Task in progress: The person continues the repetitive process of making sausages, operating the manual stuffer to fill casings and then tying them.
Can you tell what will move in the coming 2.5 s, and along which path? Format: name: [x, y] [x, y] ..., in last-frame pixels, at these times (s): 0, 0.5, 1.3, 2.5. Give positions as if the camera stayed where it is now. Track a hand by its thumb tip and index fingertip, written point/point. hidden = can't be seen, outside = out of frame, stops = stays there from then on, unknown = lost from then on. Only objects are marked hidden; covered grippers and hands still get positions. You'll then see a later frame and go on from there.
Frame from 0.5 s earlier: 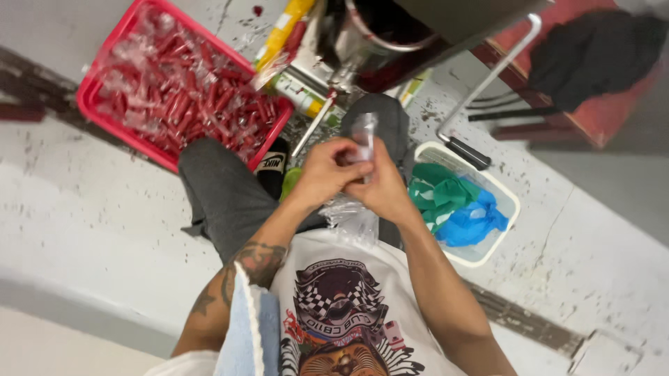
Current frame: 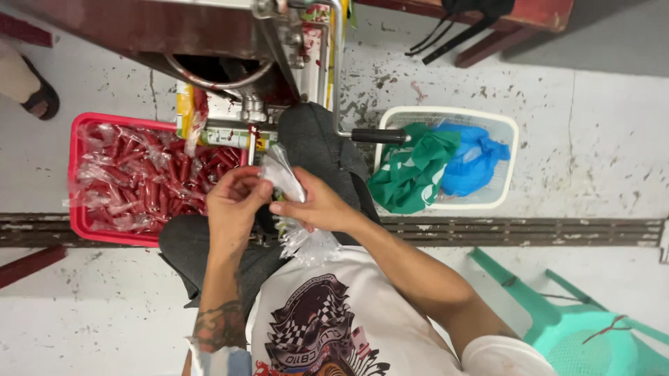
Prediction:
bundle of clear plastic casings: [296, 207] [296, 206] [271, 207] [319, 183]
left hand: [273, 190]/[262, 176] [275, 186]/[258, 172] [258, 192]/[254, 187] [243, 206]/[233, 209]
right hand: [277, 215]/[279, 191] [280, 207]/[275, 188] [254, 210]/[259, 191] [314, 146]/[322, 157]

